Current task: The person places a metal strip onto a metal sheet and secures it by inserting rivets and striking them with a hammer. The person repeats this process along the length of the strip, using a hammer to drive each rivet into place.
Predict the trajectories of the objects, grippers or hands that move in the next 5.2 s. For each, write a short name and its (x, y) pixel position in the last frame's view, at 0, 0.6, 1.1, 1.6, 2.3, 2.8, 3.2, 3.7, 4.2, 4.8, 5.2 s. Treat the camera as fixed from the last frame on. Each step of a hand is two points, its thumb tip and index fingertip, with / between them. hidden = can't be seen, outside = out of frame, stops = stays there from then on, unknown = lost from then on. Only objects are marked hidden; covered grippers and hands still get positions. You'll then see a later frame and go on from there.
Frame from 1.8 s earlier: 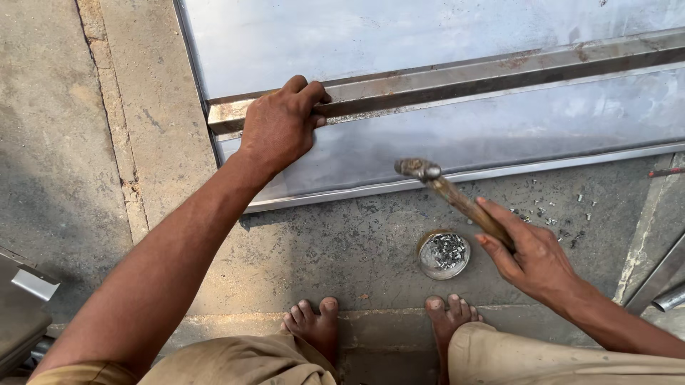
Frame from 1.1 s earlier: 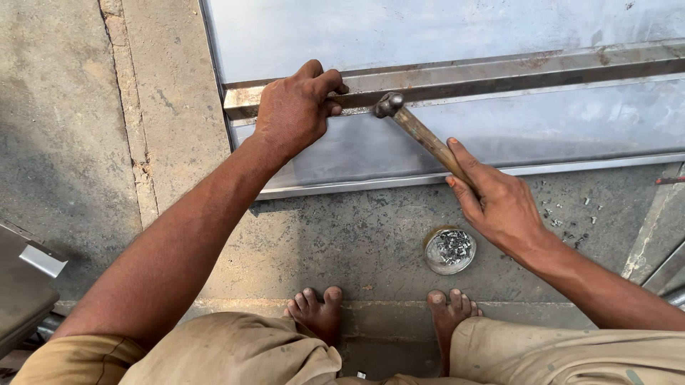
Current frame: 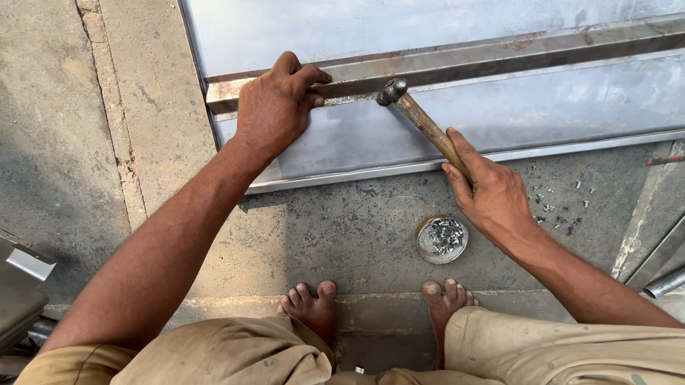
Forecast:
ball-peen hammer with wooden handle: (426, 126) (437, 128) (436, 127) (460, 129) (423, 115) (444, 113) (438, 118) (439, 114) (454, 117) (494, 147) (511, 164)
metal sheet panel with stiffener strip: (460, 62) (465, 62) (459, 63) (472, 54) stops
small steel nut: hidden hidden hidden (262, 83) hidden hidden hidden hidden hidden (383, 94) (390, 106)
left hand: (325, 101)/(319, 84) (212, 117)/(202, 120) (206, 113)/(200, 119) (275, 93)/(274, 65) (331, 40)/(338, 43) (357, 57)/(358, 53) (355, 50)/(357, 50) (365, 54)/(362, 56) (385, 86)/(378, 81) (385, 104)/(383, 95) (370, 118)/(371, 78)
right hand: (445, 172)/(451, 131) (449, 174)/(463, 167) (450, 175)/(463, 168) (462, 174)/(481, 134) (449, 167)/(459, 122) (465, 169)/(474, 130) (460, 170)/(467, 127) (456, 163)/(467, 119) (473, 170)/(482, 131) (507, 200)/(514, 171) (522, 232)/(528, 208)

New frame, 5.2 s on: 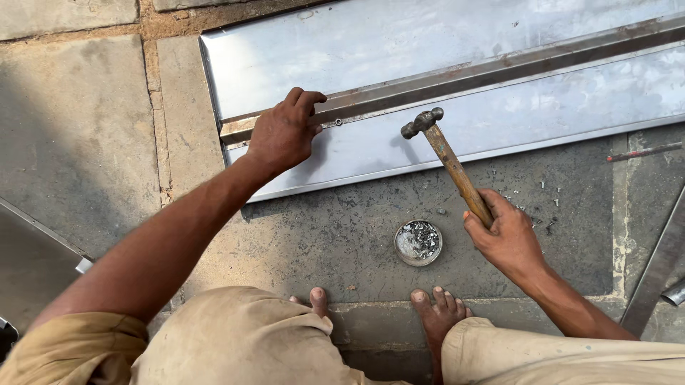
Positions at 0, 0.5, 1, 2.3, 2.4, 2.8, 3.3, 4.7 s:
ball-peen hammer with wooden handle: (447, 158) (442, 118) (376, 130) (435, 139) (470, 97) (379, 132) (416, 137) (529, 113)
small steel nut: (338, 122) (338, 122) hidden (315, 160) (309, 178) stops
left hand: (320, 130)/(318, 101) (303, 108)/(305, 99) (303, 97)/(306, 96) (343, 125)/(336, 110) (336, 126)/(329, 101) (317, 122)/(322, 91) (330, 116)/(331, 104) (399, 152)/(392, 156)
right hand: (467, 216)/(475, 197) (452, 195)/(460, 200) (407, 171)/(425, 171) (446, 202)/(452, 214) (472, 193)/(473, 199) (407, 174)/(428, 174) (427, 193)/(439, 206) (489, 195)/(476, 203)

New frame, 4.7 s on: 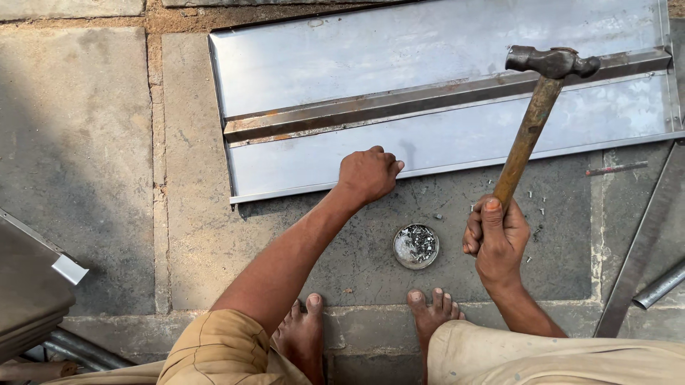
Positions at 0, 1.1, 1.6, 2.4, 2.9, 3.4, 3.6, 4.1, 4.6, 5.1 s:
ball-peen hammer with wooden handle: (531, 126) (521, 133) (480, 141) (402, 149) (429, 111) (471, 96) (555, 141) (538, 134) (556, 151) (428, 145)
small steel nut: (343, 168) (343, 168) (343, 168) (343, 168) (314, 138) hidden hidden hidden (328, 69) (328, 69)
left hand: (400, 163)/(391, 167) (339, 132)/(351, 116) (322, 123)/(322, 108) (322, 118)/(324, 109) (347, 130)/(325, 114) (326, 118)/(319, 98) (328, 123)/(317, 103) (326, 125)/(312, 109) stops
right hand: (494, 203)/(479, 212) (492, 212)/(477, 223) (468, 220)/(468, 231) (420, 198)/(433, 211) (436, 186)/(441, 199) (464, 163)/(466, 170) (483, 158)/(479, 152) (465, 154)/(464, 155) (461, 143)/(456, 147) (426, 158)/(437, 155)

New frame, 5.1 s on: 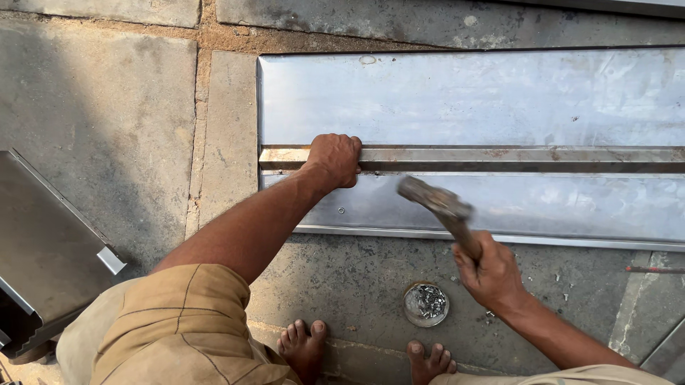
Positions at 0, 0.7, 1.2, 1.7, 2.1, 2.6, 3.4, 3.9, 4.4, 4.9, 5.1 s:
ball-peen hammer with wooden handle: (455, 225) (434, 189) (458, 213) (525, 254) (427, 223) (371, 366) (378, 352) stops
metal sheet panel with stiffener strip: (487, 152) (487, 152) (487, 152) (487, 152) (487, 152) (487, 152) (420, 171) (422, 162) (404, 174) stops
small dark metal block: hidden hidden hidden hidden hidden hidden (519, 355) (487, 333) (478, 278) (454, 203) (450, 266)
left hand: (355, 171)/(344, 154) (357, 171)/(344, 153) (358, 176)/(346, 155) (358, 173)/(345, 151) (361, 172)/(345, 148) (366, 190)/(356, 174) (437, 247)/(419, 236) (434, 249)/(414, 231) (380, 236)/(349, 221) unknown
right hand: (449, 249)/(462, 244) (460, 247)/(470, 250) (465, 260)/(468, 261) (477, 274)/(479, 274) (443, 288)/(451, 298) outside (509, 349)/(509, 341) (480, 336)/(483, 332) (465, 276)/(464, 269) (443, 200)/(443, 191) (441, 259)/(444, 255)

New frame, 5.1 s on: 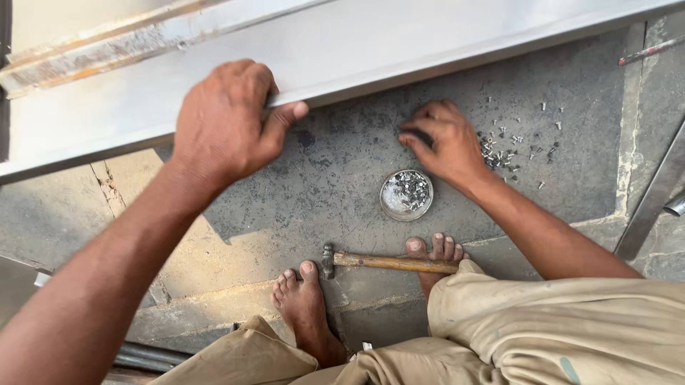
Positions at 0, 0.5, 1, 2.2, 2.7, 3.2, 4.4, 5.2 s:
ball-peen hammer with wooden handle: (380, 262) (380, 262) (374, 258) (411, 78) (412, 78) (452, 80) (435, 75) (438, 61)
metal sheet panel with stiffener strip: (310, 21) (360, 15) (362, 27) (354, 30) stops
small dark metal block: (417, 136) (489, 167) hidden hidden hidden hidden hidden hidden
left hand: (302, 104)/(256, 105) (324, 139)/(296, 134) (337, 148)/(311, 142) (301, 2)/(312, 9) outside/(311, 6) outside/(320, 10) outside/(317, 13) outside/(314, 10)
right hand: (405, 133)/(407, 126) (477, 170)/(479, 159) (413, 255)/(420, 234) (442, 122)/(441, 68) (431, 119)/(433, 67) (450, 113)/(461, 63) (440, 123)/(461, 104) (440, 119)/(459, 104)

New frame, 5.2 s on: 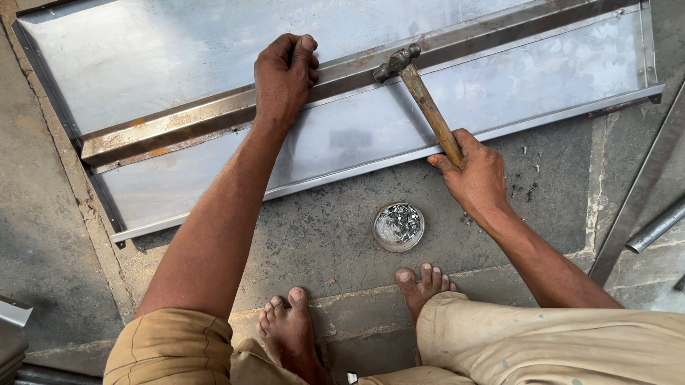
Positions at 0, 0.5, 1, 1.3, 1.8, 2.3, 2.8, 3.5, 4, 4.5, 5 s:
ball-peen hammer with wooden handle: (426, 105) (423, 105) (424, 105) (412, 111) (421, 109) (433, 121) (443, 143) (475, 145) (575, 144) (438, 144) (442, 152)
small steel nut: hidden hidden hidden hidden hidden (343, 93) (347, 92) (353, 89) (353, 89) (321, 110) hidden
left hand: (312, 39)/(315, 53) (310, 39)/(313, 53) (308, 43)/(310, 56) (311, 42)/(312, 57) (327, 67)/(323, 63) (348, 102)/(346, 86) (357, 104)/(355, 95) (311, 107)/(325, 90) (308, 106)/(324, 81) (316, 124)/(319, 95) (340, 104)/(328, 90)
right hand: (429, 161)/(446, 148) (428, 161)/(444, 149) (437, 161)/(454, 124) (433, 163)/(440, 123) (436, 159)/(447, 126) (442, 166)/(453, 139) (452, 189)/(460, 165) (486, 221)/(495, 197) (525, 219)/(523, 190) (448, 193)/(459, 210) (451, 203)/(455, 220)

